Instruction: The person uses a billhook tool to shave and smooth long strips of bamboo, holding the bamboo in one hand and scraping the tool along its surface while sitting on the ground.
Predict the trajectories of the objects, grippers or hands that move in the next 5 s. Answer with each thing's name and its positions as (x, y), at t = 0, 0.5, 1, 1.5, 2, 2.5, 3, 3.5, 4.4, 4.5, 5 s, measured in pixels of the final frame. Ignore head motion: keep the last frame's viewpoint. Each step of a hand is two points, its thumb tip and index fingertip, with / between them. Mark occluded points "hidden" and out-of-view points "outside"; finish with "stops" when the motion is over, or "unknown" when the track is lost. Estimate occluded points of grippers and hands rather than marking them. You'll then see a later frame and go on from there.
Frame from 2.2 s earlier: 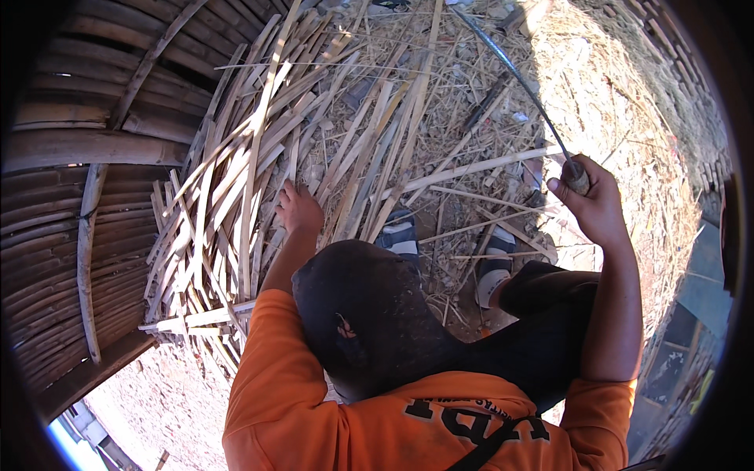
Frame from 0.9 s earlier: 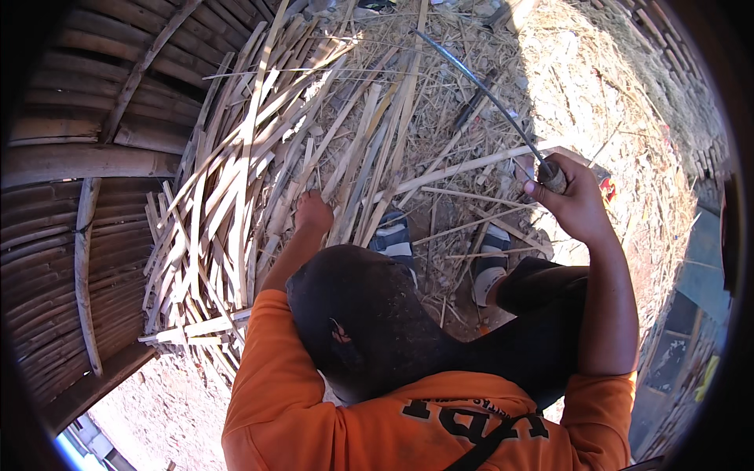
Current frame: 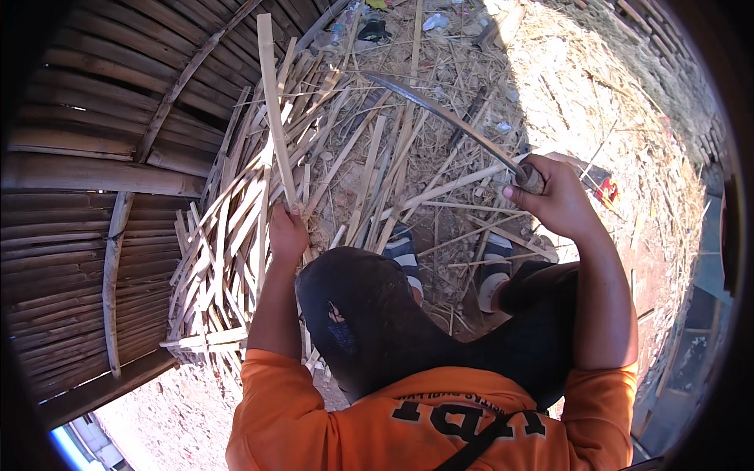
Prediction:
curved steel billhook: (462, 125) (474, 93) (447, 87) (439, 117) (445, 111) (526, 56) (511, 64) (452, 101) (471, 107) (570, 52) (493, 66)
pale bamboo strip: (277, 130) (258, 73) (440, 26) (510, 59) (521, 69) (516, 72) (510, 82) (495, 74) (509, 83) (502, 76) (500, 54)
left hand: (296, 213)/(289, 209) (272, 153)/(253, 147) (397, 122)/(364, 126) (449, 139)/(426, 139) (448, 141)/(423, 145) (452, 146)/(429, 151) (442, 150)/(422, 151) (447, 139)/(421, 140) (439, 152)/(412, 149) (442, 153)/(413, 152) (460, 160)/(427, 159)
right hand: (507, 194)/(521, 177) (523, 181)/(539, 165) (503, 162)/(516, 142) (517, 164)/(525, 146) (523, 162)/(523, 142) (535, 148)/(538, 130) (526, 147)/(535, 139) (525, 163)/(537, 142) (537, 155)/(544, 142) (556, 134)/(562, 128) (531, 151)/(534, 135)

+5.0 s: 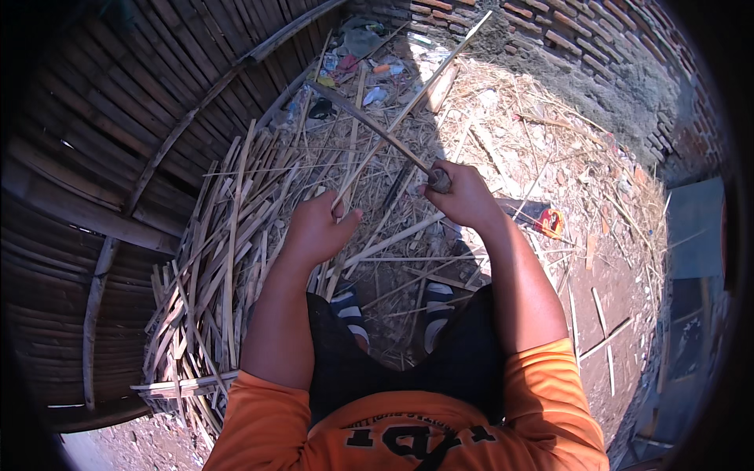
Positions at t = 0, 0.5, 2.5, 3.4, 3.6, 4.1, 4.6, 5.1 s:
curved steel billhook: (383, 134) (342, 211) (317, 228) (382, 174) (304, 283) (359, 192) (443, 114) (517, 113)
pale bamboo strip: (398, 121) (430, 144) (337, 205) (319, 268) (323, 265) (329, 269) (237, 242) (236, 250)
left hand: (359, 215)/(335, 217) (369, 232)/(346, 226) (265, 310)/(253, 326) (266, 361)/(260, 376) (270, 366)/(262, 378) (268, 363)/(258, 380) (214, 303)/(194, 293) (304, 310)/(297, 298)
right hand: (422, 197)/(427, 183) (413, 218)/(409, 203) (391, 236)/(394, 213) (406, 232)/(406, 222) (380, 272)/(375, 251) (405, 236)/(408, 222) (434, 179)/(447, 186) (499, 187)/(511, 194)

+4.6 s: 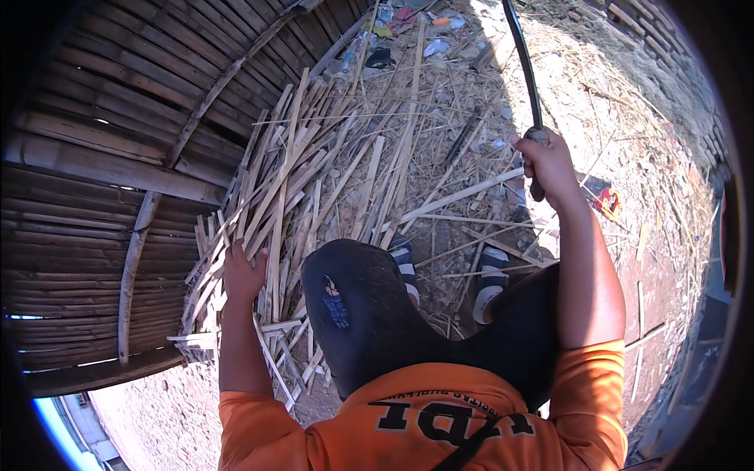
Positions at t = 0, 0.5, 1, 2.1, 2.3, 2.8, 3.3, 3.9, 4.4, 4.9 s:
curved steel billhook: (527, 71) (604, 84) (581, 93) (567, 88) (559, 88) (518, 90) (356, 219) (390, 179) (421, 119) (490, 91)
bamboo strip with dark end: (365, 198) (365, 198) (365, 198) (341, 164) (316, 141) (269, 91) (380, 183) (401, 225) (433, 221) (446, 250)
left hand: (262, 252)/(241, 242) (355, 262)/(349, 250) (354, 261)/(345, 252) (344, 235)/(336, 238) (323, 217)/(323, 224) (252, 184)/(244, 178) (321, 289)/(327, 308) (328, 313)/(324, 326) (344, 328)/(339, 337) (338, 379)/(308, 364)
right hand: (515, 139)/(527, 148) (581, 159)/(592, 169) (566, 166)/(576, 173) (556, 171)/(568, 176) (551, 171)/(563, 176) (529, 170)/(540, 163) (444, 242)/(448, 220) (453, 213)/(448, 197) (433, 226)/(434, 204) (471, 184)/(474, 169)

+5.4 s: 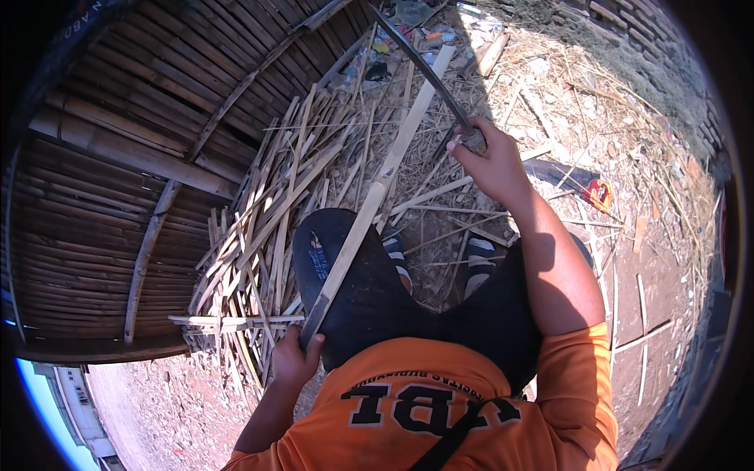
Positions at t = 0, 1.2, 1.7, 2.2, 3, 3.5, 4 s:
curved steel billhook: (431, 78) (360, 230) (362, 216) (365, 196) (449, 117) (463, 95) (442, 105)
bamboo strip with dark end: (381, 188) (386, 198) (390, 193) (390, 197) (401, 197) stops
left hand: (323, 336)/(303, 339) (325, 325)/(312, 325) stops
right hand: (450, 149)/(456, 134) (426, 216)/(422, 197) (429, 209)/(425, 190) (437, 192)/(434, 181) (476, 157)/(480, 145) (481, 148)/(484, 136) (469, 159)/(471, 145)

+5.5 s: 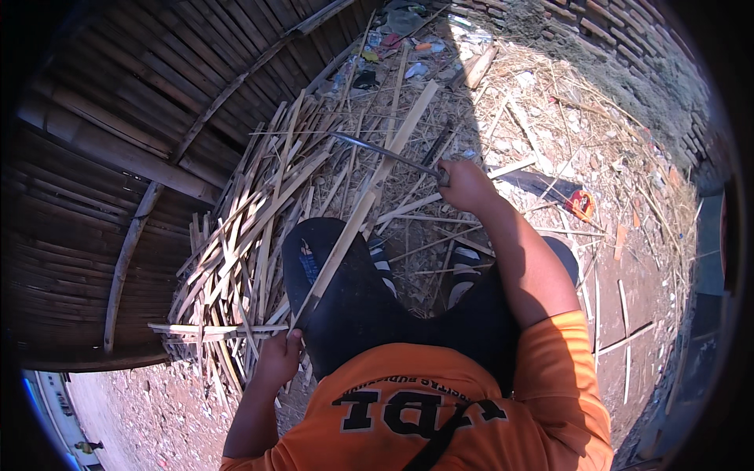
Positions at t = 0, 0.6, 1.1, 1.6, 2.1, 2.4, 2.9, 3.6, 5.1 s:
curved steel billhook: (395, 157) (372, 164) (356, 195) (365, 190) (357, 208) (435, 115) (456, 108) (496, 82) (409, 138)
bamboo strip with dark end: (371, 194) (374, 203) (371, 206) (371, 207) (367, 218) (361, 214) (376, 226) (375, 194) (378, 198)
left hand: (296, 331)/(295, 345) (291, 341)/(290, 352) (288, 342)/(286, 349) (285, 345)/(282, 352) (280, 350)/(276, 354) (275, 350)/(273, 356) (272, 350)/(270, 353) (303, 338)/(306, 355) (306, 330)/(298, 340)
right hand: (441, 187)/(442, 175) (434, 191)/(434, 179) (431, 200)/(427, 184) (436, 192)/(436, 179) (431, 190)/(431, 178) (468, 160)/(472, 152) (477, 155)/(484, 140) (492, 141)/(508, 133) (444, 185)/(444, 171)

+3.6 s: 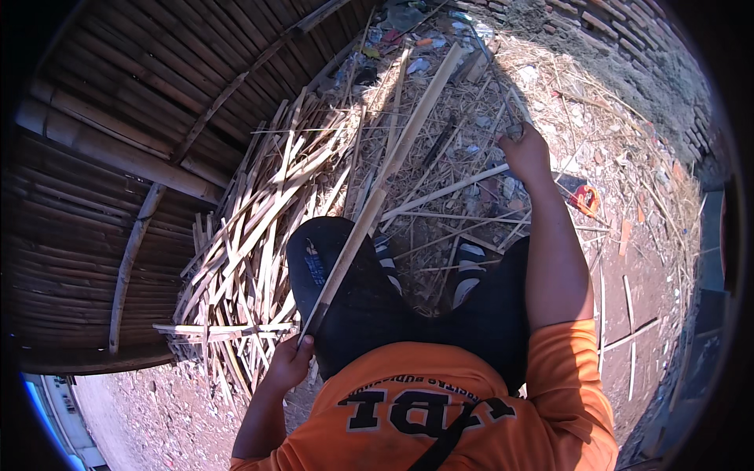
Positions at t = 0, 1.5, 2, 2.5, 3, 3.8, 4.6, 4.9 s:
curved steel billhook: (501, 78) (414, 134) (443, 111) (379, 183) (396, 148) (360, 218) (364, 217) (363, 200)
bamboo strip with dark end: (381, 191) (383, 195) (387, 194) (380, 196) (379, 194) (376, 194) (384, 209) (382, 212)
left hand: (309, 336)/(311, 354) (312, 328)/(304, 338) (308, 329)/(301, 337) (308, 335)/(307, 355) (310, 332)/(308, 351) (310, 334)/(310, 354) (326, 338)/(319, 343) (327, 339)/(319, 343)
right hand: (498, 137)/(513, 128) (450, 182)/(449, 168) (460, 171)/(464, 161) (435, 197)/(441, 177) (444, 191)/(446, 178) (426, 214)/(420, 197) (430, 224)/(427, 203) (427, 225)/(422, 202)

